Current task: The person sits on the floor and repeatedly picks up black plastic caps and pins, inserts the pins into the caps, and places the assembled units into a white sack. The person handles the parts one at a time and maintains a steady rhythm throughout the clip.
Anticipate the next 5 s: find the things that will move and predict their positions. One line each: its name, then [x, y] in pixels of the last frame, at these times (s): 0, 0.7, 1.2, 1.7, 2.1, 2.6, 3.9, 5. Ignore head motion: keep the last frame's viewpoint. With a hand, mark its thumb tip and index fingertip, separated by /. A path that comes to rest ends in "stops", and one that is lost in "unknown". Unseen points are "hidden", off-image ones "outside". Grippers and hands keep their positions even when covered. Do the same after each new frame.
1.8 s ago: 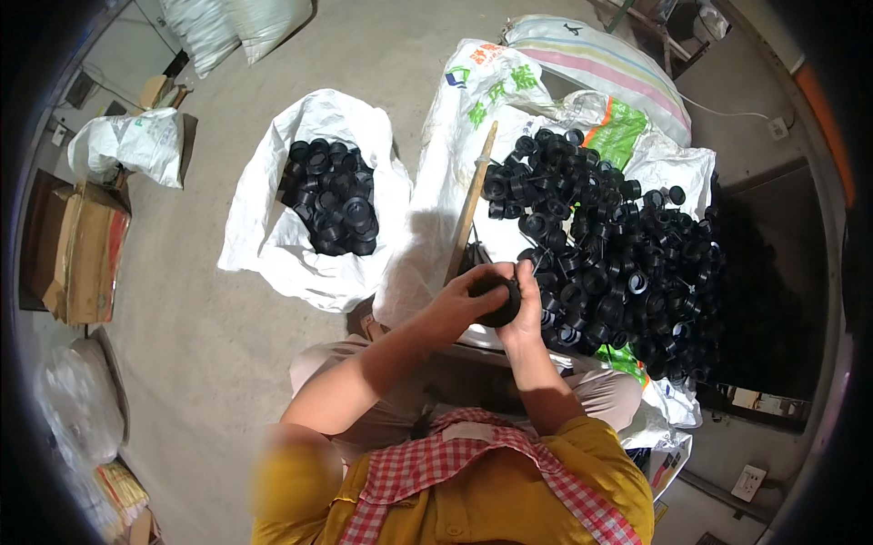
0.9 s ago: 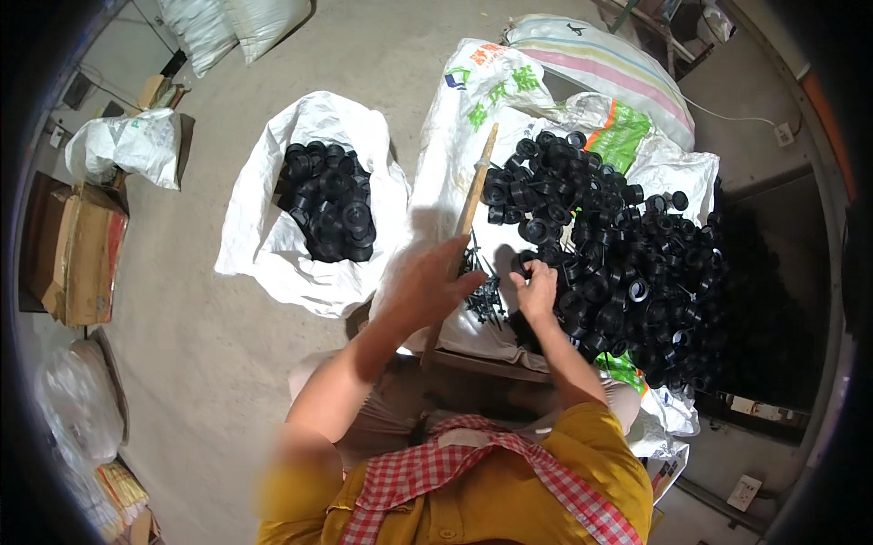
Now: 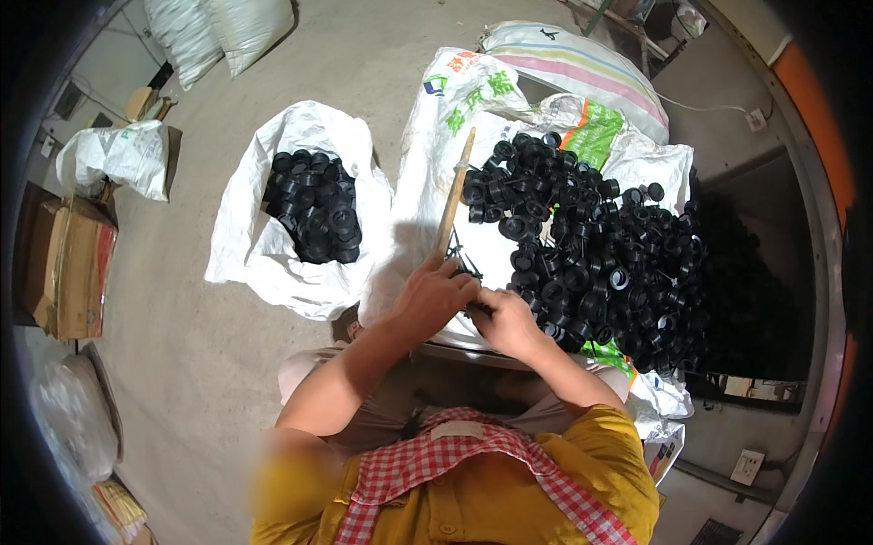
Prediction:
black plastic caps with pin: [475, 302] [466, 280] hidden hidden hidden hidden hidden hidden
black plastic caps with pin: hidden hidden hidden [482, 254] [487, 302] [541, 366] hidden hidden
black plastic caps with pin: hidden hidden hidden hidden hidden hidden [498, 272] [503, 344]
left hand: [459, 297]/[474, 284] [449, 283]/[467, 254] [402, 244]/[398, 188] [450, 272]/[443, 232] [479, 313]/[473, 294] [451, 272]/[453, 248] [456, 254]/[437, 219] [479, 311]/[492, 304]
right hand: [473, 313]/[478, 305] [458, 255]/[456, 244] [512, 222]/[522, 205] [506, 268]/[507, 265] [497, 311]/[503, 297] [528, 333]/[516, 345] [487, 275]/[510, 266] [490, 335]/[497, 353]

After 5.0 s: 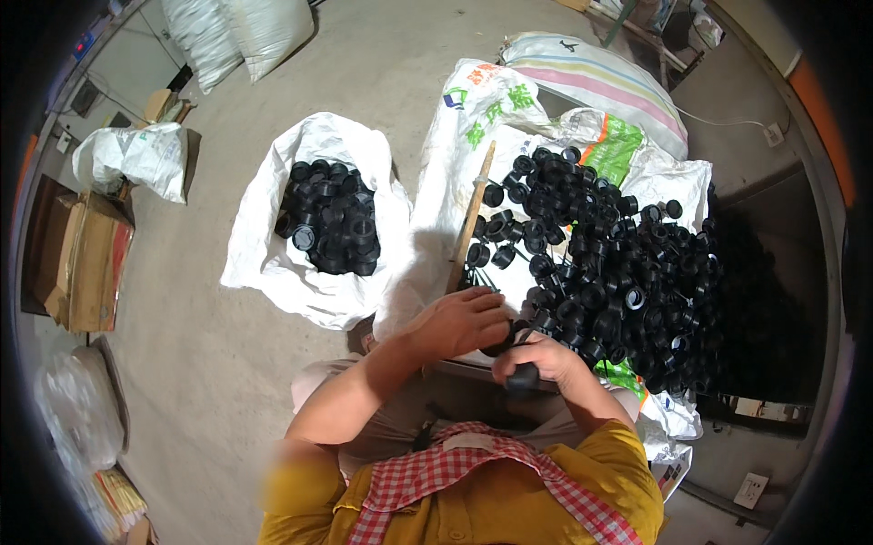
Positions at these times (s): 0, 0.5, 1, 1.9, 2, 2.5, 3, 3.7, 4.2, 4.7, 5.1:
black plastic caps with pin: [516, 365] [489, 303] [489, 308] hidden hidden hidden hidden hidden hidden hidden hidden
black plastic caps with pin: hidden hidden hidden [494, 257] [491, 262] [491, 260] [493, 293] [533, 388] [484, 286] hidden hidden
black plastic caps with pin: hidden hidden hidden hidden hidden hidden hidden hidden hidden [506, 265] [478, 270]
left hand: [493, 332]/[506, 326] [497, 305]/[497, 283] [486, 316]/[494, 282] [443, 278]/[438, 227] [445, 282]/[440, 236] [457, 296]/[452, 258] [492, 317]/[480, 282] [481, 303]/[493, 283] [478, 307]/[490, 281] [445, 280]/[441, 227] [472, 263]/[452, 231]
right hand: [504, 355]/[510, 374] [520, 278]/[504, 265] [488, 280]/[480, 266] [480, 262]/[492, 249] [494, 266]/[498, 262] [478, 264]/[492, 261] [482, 327]/[482, 320] [540, 350]/[529, 365] [497, 280]/[494, 269] [501, 263]/[518, 267] [488, 300]/[505, 275]

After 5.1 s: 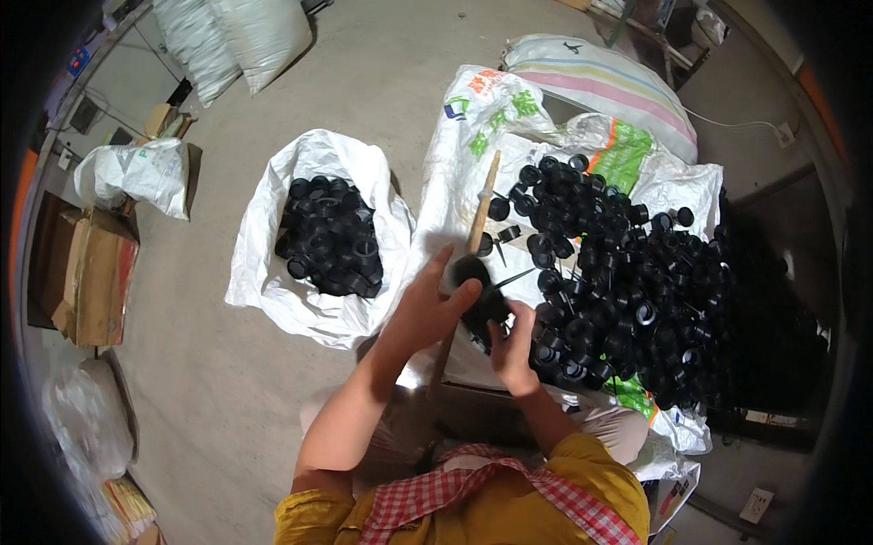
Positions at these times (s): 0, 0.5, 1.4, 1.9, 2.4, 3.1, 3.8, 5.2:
black plastic caps with pin: [482, 294] [482, 351] [493, 344] hidden hidden hidden hidden hidden
black plastic caps with pin: [496, 238] [496, 238] [496, 238] [496, 238] [511, 273] [506, 387] [516, 469] hidden
left hand: [473, 292]/[452, 257] [473, 352]/[493, 326] [484, 349]/[496, 311] [420, 298]/[415, 240] [456, 317]/[456, 271] [481, 363]/[506, 334] [483, 363]/[503, 355] [458, 312]/[457, 264]
right hand: [493, 322]/[510, 298] [497, 364]/[499, 347] [501, 299]/[495, 289] [487, 279]/[496, 264] [503, 295]/[505, 292] [508, 364]/[519, 315] [507, 375]/[506, 377] [559, 315]/[568, 293]

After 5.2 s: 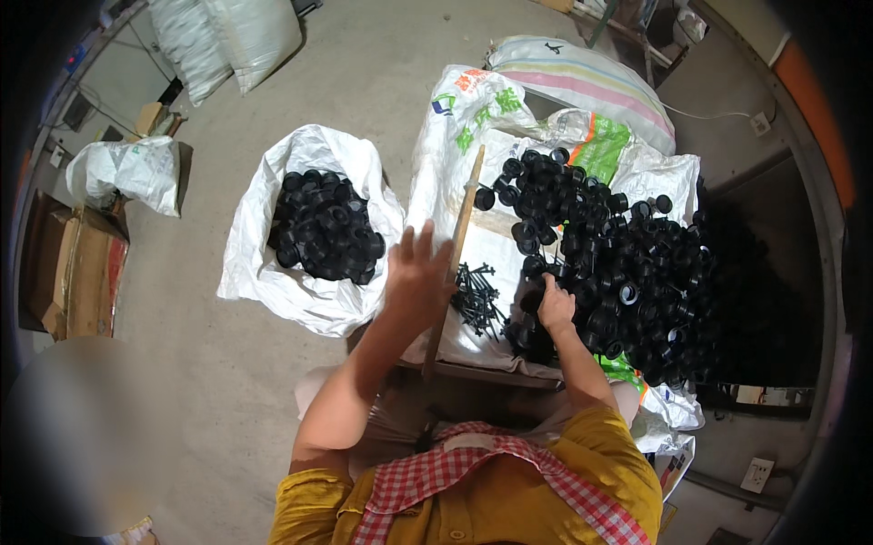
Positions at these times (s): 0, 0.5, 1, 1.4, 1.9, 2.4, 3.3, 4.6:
black plastic caps with pin: [540, 274] [491, 281] [512, 355] [520, 363] [522, 375] [487, 320] hidden hidden
black plastic caps with pin: hidden hidden hidden hidden hidden hidden [528, 301] [490, 300]
left hand: [449, 289]/[448, 242] [489, 307]/[481, 269] [482, 323]/[498, 314] [490, 339]/[504, 328] [491, 341]/[501, 334] [482, 323]/[493, 294] [448, 294]/[450, 250] [482, 307]/[481, 286]
right hand: [544, 298]/[552, 277] [502, 283]/[508, 274] [495, 345]/[494, 346] [515, 340]/[496, 348] [514, 350]/[503, 362] [513, 295]/[500, 302] [527, 319]/[519, 311] [517, 312]/[523, 269]

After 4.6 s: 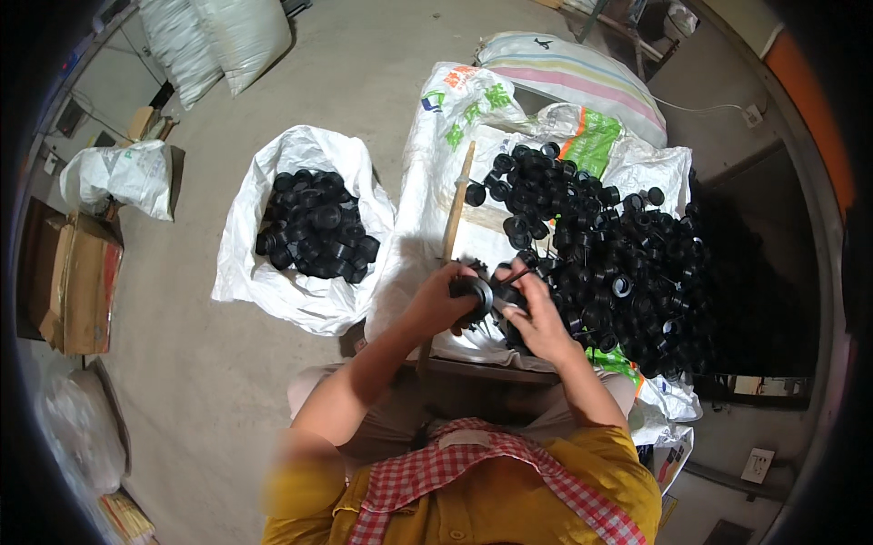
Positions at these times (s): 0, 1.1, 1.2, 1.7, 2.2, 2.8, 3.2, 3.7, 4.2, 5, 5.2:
black plastic caps with pin: [484, 296] [475, 304] [466, 299] hidden hidden hidden hidden hidden hidden hidden hidden
black plastic caps with pin: hidden hidden hidden [513, 297] [501, 288] [477, 316] [504, 326] hidden hidden hidden hidden
black plastic caps with pin: hidden hidden hidden hidden hidden hidden hidden hidden [520, 318] [465, 276] [477, 289]
left hand: [476, 303]/[474, 282] [473, 311]/[480, 283] [455, 305]/[470, 280] [403, 263]/[392, 208] [463, 305]/[457, 252] [472, 318]/[479, 297] [459, 282]/[464, 266] [432, 283]/[435, 261] [428, 282]/[426, 232] [482, 295]/[470, 253] [476, 305]/[481, 264]
right hand: [511, 308]/[517, 264] [478, 276]/[473, 266] [468, 275]/[467, 266] [510, 318]/[515, 295] [523, 291]/[519, 289] [488, 333]/[487, 320] [532, 297]/[513, 309] [480, 281]/[474, 271] [505, 334]/[502, 325] [528, 288]/[532, 255] [492, 321]/[500, 283]

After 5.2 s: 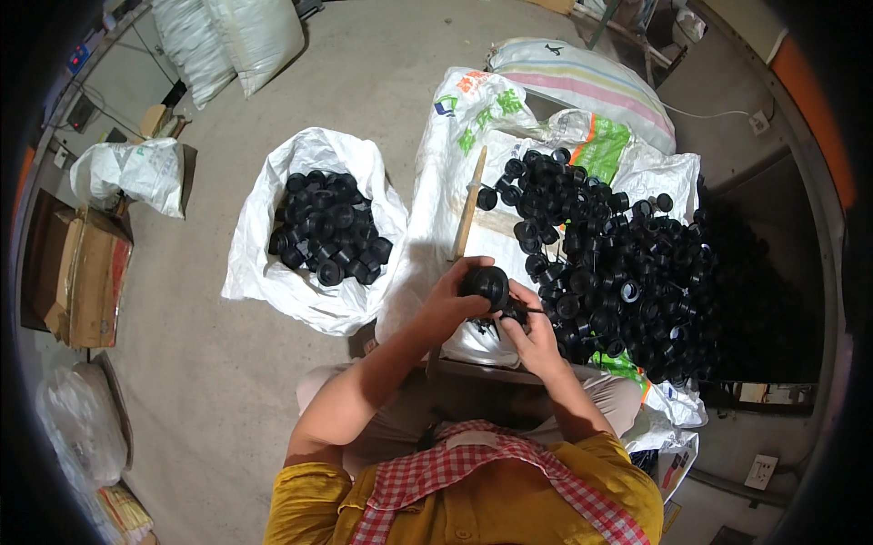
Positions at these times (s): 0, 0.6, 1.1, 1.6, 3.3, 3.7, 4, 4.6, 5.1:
black plastic caps with pin: [487, 290] [529, 375] [482, 319] hidden hidden hidden hidden hidden hidden
black plastic caps with pin: hidden hidden hidden hidden [489, 328] [500, 315] [439, 273] hidden hidden
left hand: [487, 306]/[492, 265] [478, 324]/[493, 314] [482, 321]/[490, 297] [402, 257]/[396, 201] [477, 328]/[491, 306] [491, 315]/[492, 292] [443, 293]/[454, 269] [449, 288]/[447, 243] [477, 317]/[475, 278]
right hand: [502, 322]/[510, 285] [519, 354]/[515, 362] [493, 285]/[494, 274] [508, 332]/[520, 310] [492, 347]/[492, 346] [525, 289]/[511, 297] [483, 277]/[476, 264] [501, 305]/[509, 283] [506, 316]/[519, 296]

